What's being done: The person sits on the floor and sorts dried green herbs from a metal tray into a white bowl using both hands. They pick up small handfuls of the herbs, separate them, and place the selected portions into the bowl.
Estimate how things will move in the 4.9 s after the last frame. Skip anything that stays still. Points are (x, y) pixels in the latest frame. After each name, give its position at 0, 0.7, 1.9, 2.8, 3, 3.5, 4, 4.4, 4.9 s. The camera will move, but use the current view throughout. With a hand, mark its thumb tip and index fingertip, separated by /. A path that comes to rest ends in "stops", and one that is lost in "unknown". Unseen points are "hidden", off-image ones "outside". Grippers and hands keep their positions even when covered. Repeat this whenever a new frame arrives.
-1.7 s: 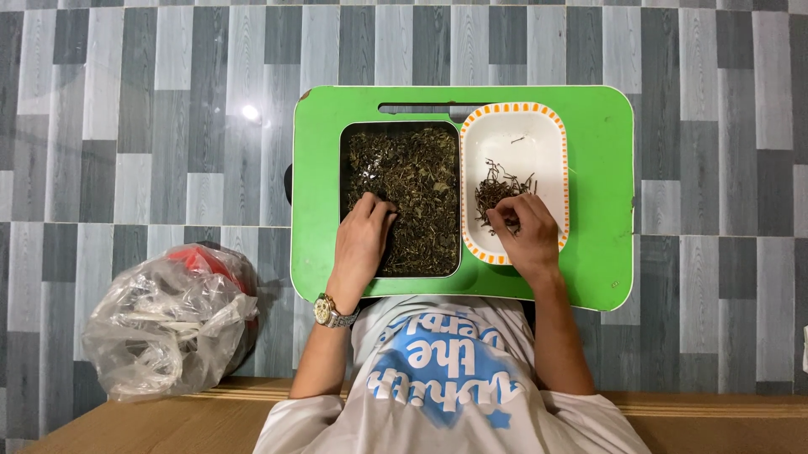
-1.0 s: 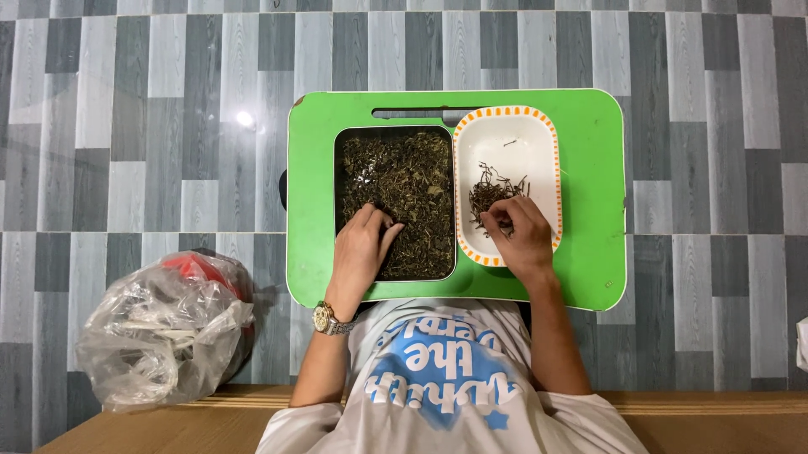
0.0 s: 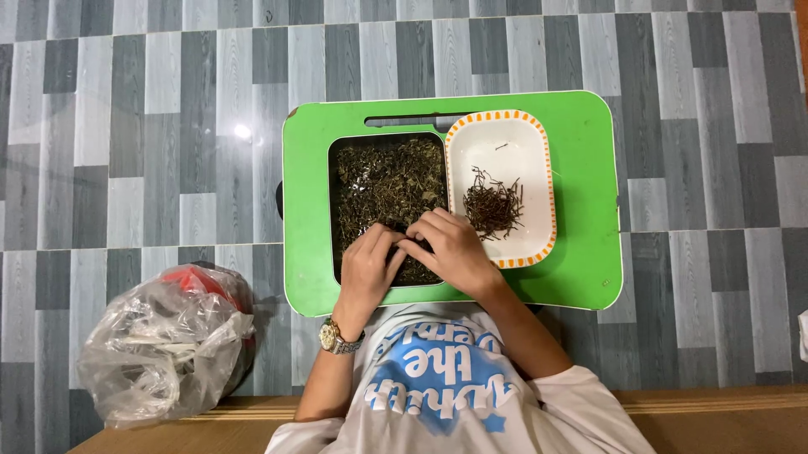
left hand: (407, 247)/(403, 242) (402, 238)/(402, 226) (392, 242)/(388, 230) (372, 229)/(380, 218) (382, 228)/(382, 225) (395, 238)/(392, 237) (389, 258)/(369, 243) (386, 259)/(376, 233) (384, 243)/(385, 232)
right hand: (405, 239)/(410, 235) (410, 234)/(401, 231) (398, 240)/(390, 229) (415, 236)/(416, 230) (417, 235)/(417, 230) (400, 230)/(400, 225) (407, 224)/(408, 222) (395, 254)/(396, 234) (396, 245)/(392, 228)

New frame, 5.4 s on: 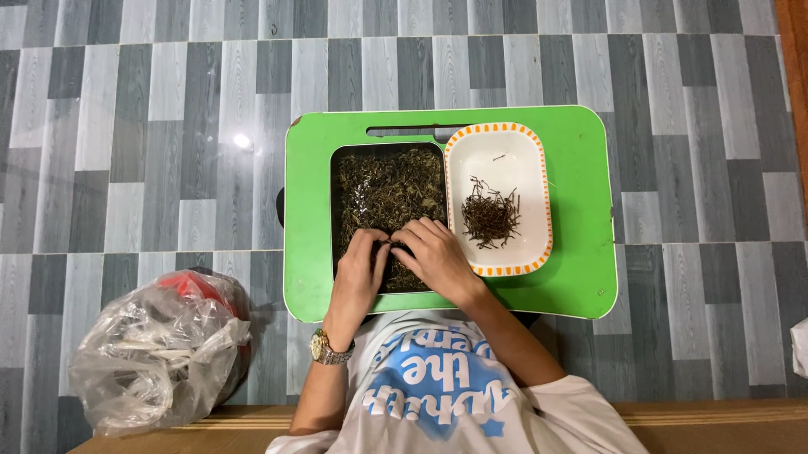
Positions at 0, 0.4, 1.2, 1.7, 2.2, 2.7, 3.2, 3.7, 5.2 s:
left hand: (387, 249)/(389, 241) (389, 247)/(388, 240) (390, 248)/(389, 242) (389, 247)/(391, 241) (394, 252)/(394, 248) (384, 237)/(388, 230) (369, 238)/(386, 215) (374, 229)/(387, 212) (383, 232)/(389, 220)

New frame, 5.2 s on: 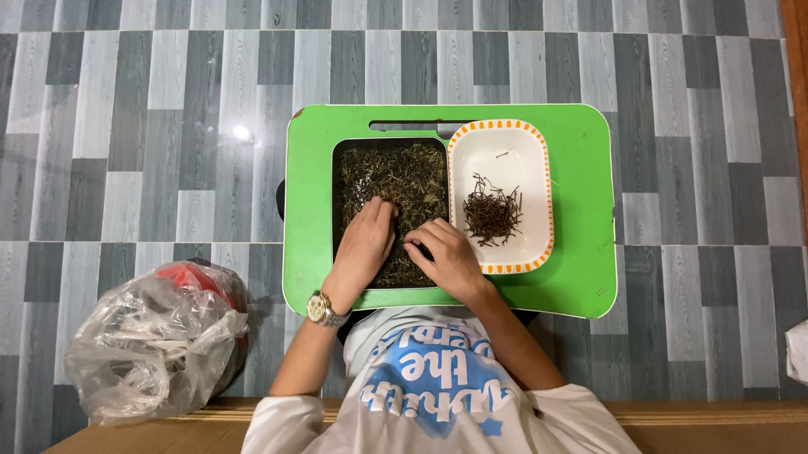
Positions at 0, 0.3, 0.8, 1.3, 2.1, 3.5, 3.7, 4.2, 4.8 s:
left hand: (386, 229)/(392, 216) (398, 245)/(404, 242) (409, 249)/(409, 245) (400, 235)/(399, 233) (393, 244)/(381, 244) (394, 250)/(382, 251) (387, 238)/(381, 228) (396, 237)/(388, 230) (393, 235)/(393, 230)
right hand: (409, 244)/(407, 242) (408, 243)/(407, 241) (410, 245)/(411, 246) (450, 236)/(448, 231) (496, 217)/(502, 222) (401, 230)/(399, 214) (402, 231)/(397, 217) (403, 232)/(400, 224) (402, 232)/(403, 228)

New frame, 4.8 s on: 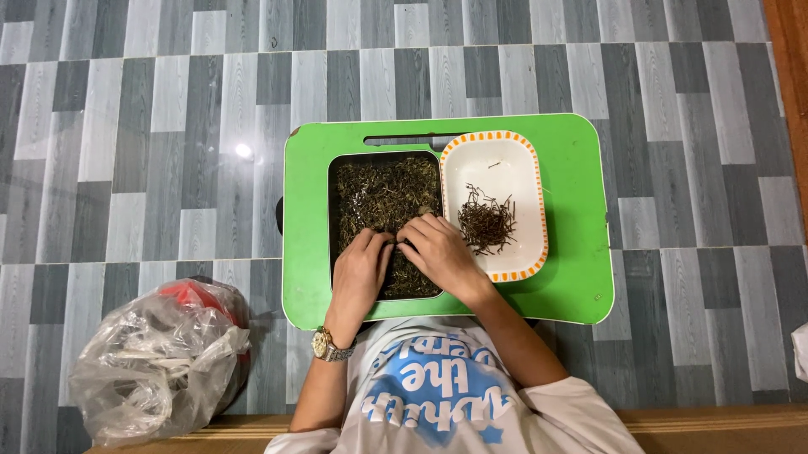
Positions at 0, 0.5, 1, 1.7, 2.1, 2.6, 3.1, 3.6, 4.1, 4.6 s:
left hand: (392, 247)/(391, 242) (386, 248)/(389, 242) (391, 247)/(392, 224) (393, 251)/(386, 246) (394, 247)/(388, 247) (401, 257)/(396, 249) (397, 255)/(388, 259) (385, 262)/(382, 252) (387, 267)/(383, 255) (395, 266)/(390, 256)
right hand: (400, 243)/(401, 239) (404, 243)/(403, 238) (404, 239)/(402, 224) (403, 245)/(394, 237) (400, 245)/(397, 239) (397, 247)/(399, 245) (403, 248)/(399, 245) (409, 230)/(417, 229) (388, 199)/(393, 189) (397, 201)/(400, 193)

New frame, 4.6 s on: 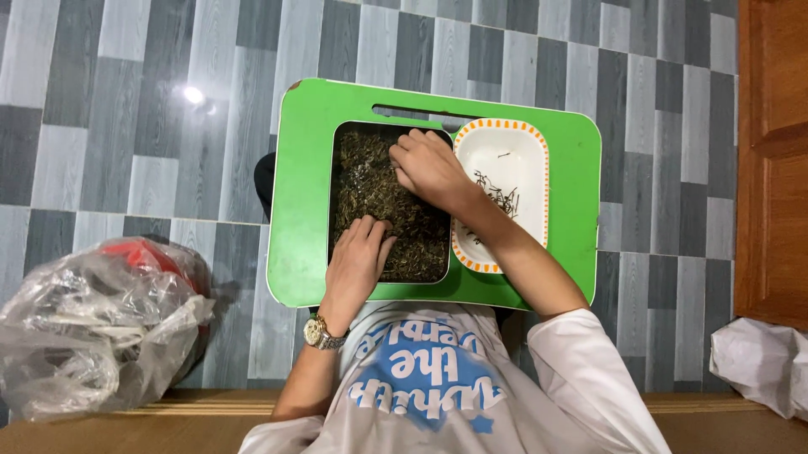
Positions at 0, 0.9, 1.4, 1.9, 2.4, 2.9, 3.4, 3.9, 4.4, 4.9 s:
right hand: (398, 171)/(401, 164) (397, 230)/(398, 232) (397, 232)/(399, 234) (398, 234)/(397, 226) (402, 228)/(393, 221) (402, 231)/(396, 227) (401, 230)/(395, 227) (401, 229)/(397, 226) stops

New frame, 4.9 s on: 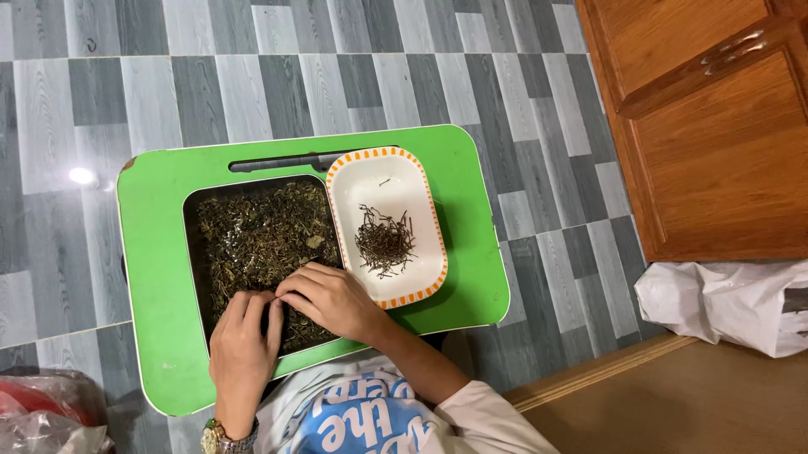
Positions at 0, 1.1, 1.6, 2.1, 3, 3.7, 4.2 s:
thin dried herb stem: (276, 296) (269, 319) (371, 255) (378, 243) hidden hidden hidden
left hand: (276, 306)/(270, 300) (280, 323)/(268, 328) (220, 272)/(216, 263) (233, 273)/(231, 275) (279, 328)/(275, 329) (232, 270)/(236, 265) (229, 263)/(240, 253)
right hand: (285, 298)/(283, 291) (280, 315)/(272, 314) (375, 257)/(377, 251) (388, 237)/(383, 237) (289, 319)/(291, 318) (365, 268)/(361, 270) (378, 263)/(375, 263)

